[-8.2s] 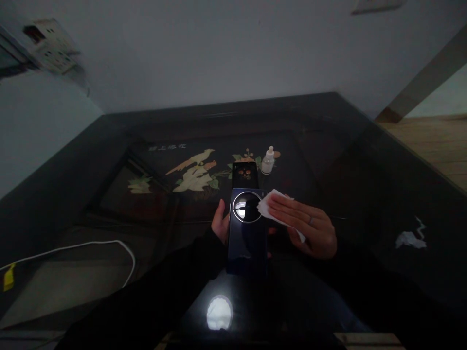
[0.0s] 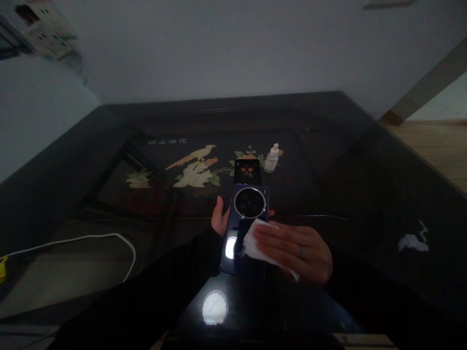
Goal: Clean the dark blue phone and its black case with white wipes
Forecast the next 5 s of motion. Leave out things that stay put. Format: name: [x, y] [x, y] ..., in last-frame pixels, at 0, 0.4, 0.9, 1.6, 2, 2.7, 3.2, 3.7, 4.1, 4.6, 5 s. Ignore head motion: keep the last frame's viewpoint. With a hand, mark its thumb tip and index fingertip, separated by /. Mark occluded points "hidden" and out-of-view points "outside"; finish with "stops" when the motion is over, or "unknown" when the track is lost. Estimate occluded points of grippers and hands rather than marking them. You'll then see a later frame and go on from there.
dark blue phone: [243, 230] [254, 250] [253, 251] [246, 238] [243, 231] [245, 231] [248, 227] [255, 192] [255, 185] [247, 180] [242, 179]
black phone case: [247, 175] [247, 175] [247, 175] [247, 175] [247, 175] [247, 175] [247, 175] [240, 176] [237, 177] [229, 170] [225, 170]
folded white wipe: [258, 242] [245, 227] [247, 232] [255, 234] [258, 225] [303, 180] [312, 191] stops
left hand: [222, 195]/[250, 189] [241, 201]/[256, 200] [227, 199]/[258, 197] unknown
right hand: [278, 255]/[261, 238] [258, 243]/[243, 227] [261, 270]/[244, 251] [274, 261]/[254, 243] [282, 234]/[264, 216] [307, 189]/[296, 178] [285, 200]/[278, 182] [243, 192]/[246, 163] [253, 179]/[246, 165] [250, 174]/[259, 148] [246, 175]/[256, 146]

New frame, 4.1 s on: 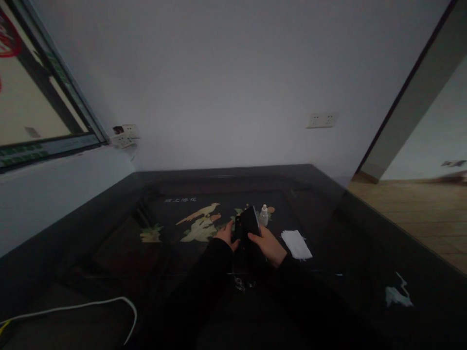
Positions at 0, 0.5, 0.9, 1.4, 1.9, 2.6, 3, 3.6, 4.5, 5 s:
dark blue phone: [252, 238] [245, 234] [242, 233] [241, 233] [239, 230] [238, 233] [238, 232] [240, 232] [249, 241] [244, 239]
black phone case: [237, 231] [231, 226] [229, 227] [230, 227] [230, 228] [238, 235] [238, 234] [240, 234] [249, 242] [244, 240]
left hand: [238, 241]/[233, 220] [233, 233]/[230, 221] [235, 230]/[229, 218] [239, 232]/[227, 220] [239, 231]/[229, 220] [238, 230]/[228, 217] [236, 229]/[226, 214] [239, 230]/[227, 214] [247, 241]/[239, 218] [243, 234]/[231, 216]
right hand: [250, 232]/[244, 221] [247, 229]/[253, 208] [244, 230]/[251, 207] [242, 232]/[248, 207] [242, 233]/[248, 207] [241, 243]/[246, 221] [245, 253]/[243, 254] [247, 253]/[247, 257] [255, 210]/[248, 210] [254, 224]/[257, 209]

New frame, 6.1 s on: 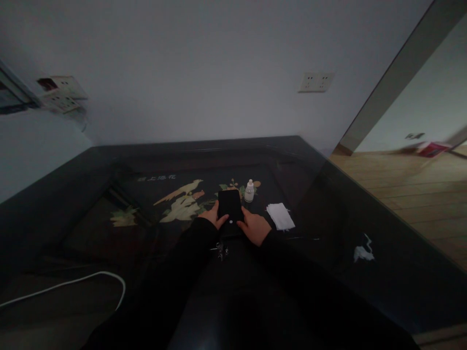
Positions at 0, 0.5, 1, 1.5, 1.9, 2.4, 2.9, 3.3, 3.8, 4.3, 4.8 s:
folded white wipe: [280, 217] [279, 217] [250, 217] stops
left hand: [228, 214]/[217, 201] [232, 230]/[219, 203] [234, 236]/[220, 207] [235, 235]/[220, 207] [235, 236]/[220, 207] [223, 220]/[210, 196] [186, 195]/[185, 191] [189, 196]/[189, 192] [191, 197]/[193, 194] [207, 207]/[209, 199] [233, 242]/[217, 204]
right hand: [238, 222]/[240, 207] [284, 216]/[278, 204] [254, 227]/[249, 215] [250, 199]/[253, 186] [247, 199]/[249, 191] [259, 189]/[261, 182] [291, 179]/[287, 184] [287, 181]/[283, 186] [287, 180]/[283, 187] [280, 192]/[273, 198] [247, 214]/[244, 204]

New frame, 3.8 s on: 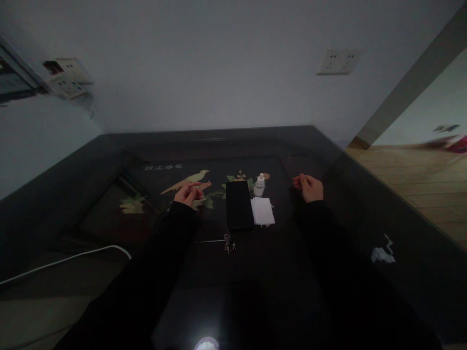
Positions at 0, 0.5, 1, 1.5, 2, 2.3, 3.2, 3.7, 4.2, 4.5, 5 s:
left hand: [198, 188]/[200, 185] [214, 198]/[216, 191] [241, 235]/[224, 196] stops
right hand: [300, 173]/[294, 180] [293, 186]/[284, 192] [255, 207]/[252, 197] [255, 208]/[251, 198] [254, 209]/[250, 198] [255, 210]/[250, 197] [255, 210]/[250, 197] [254, 208]/[250, 197] [254, 208]/[250, 197] [255, 208]/[251, 198] [242, 231]/[247, 212]

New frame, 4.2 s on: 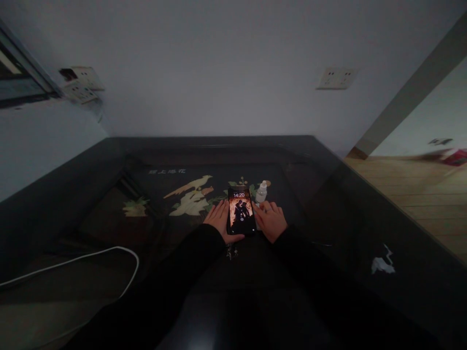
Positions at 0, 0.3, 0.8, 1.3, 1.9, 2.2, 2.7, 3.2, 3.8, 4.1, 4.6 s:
dark blue phone: [241, 209] [240, 209] [241, 209] [229, 216] [255, 226] [256, 225] [255, 226] [256, 228] [256, 235] [257, 236] [260, 232]
black phone case: [241, 210] [240, 210] [241, 210] [229, 218] [255, 228] [256, 227] [255, 229] [256, 232] [256, 239] [257, 241] [260, 236]
left hand: [241, 237]/[227, 202] [240, 231]/[226, 198] [232, 187]/[230, 185] unknown
right hand: [256, 214]/[252, 203] [256, 214]/[253, 204] [244, 237]/[249, 218] [249, 234]/[250, 213] [273, 218]/[274, 207] [273, 217]/[273, 212] [273, 223]/[269, 212] [273, 227]/[265, 220] [271, 237]/[260, 224] [272, 240]/[260, 227] [277, 228]/[268, 219]

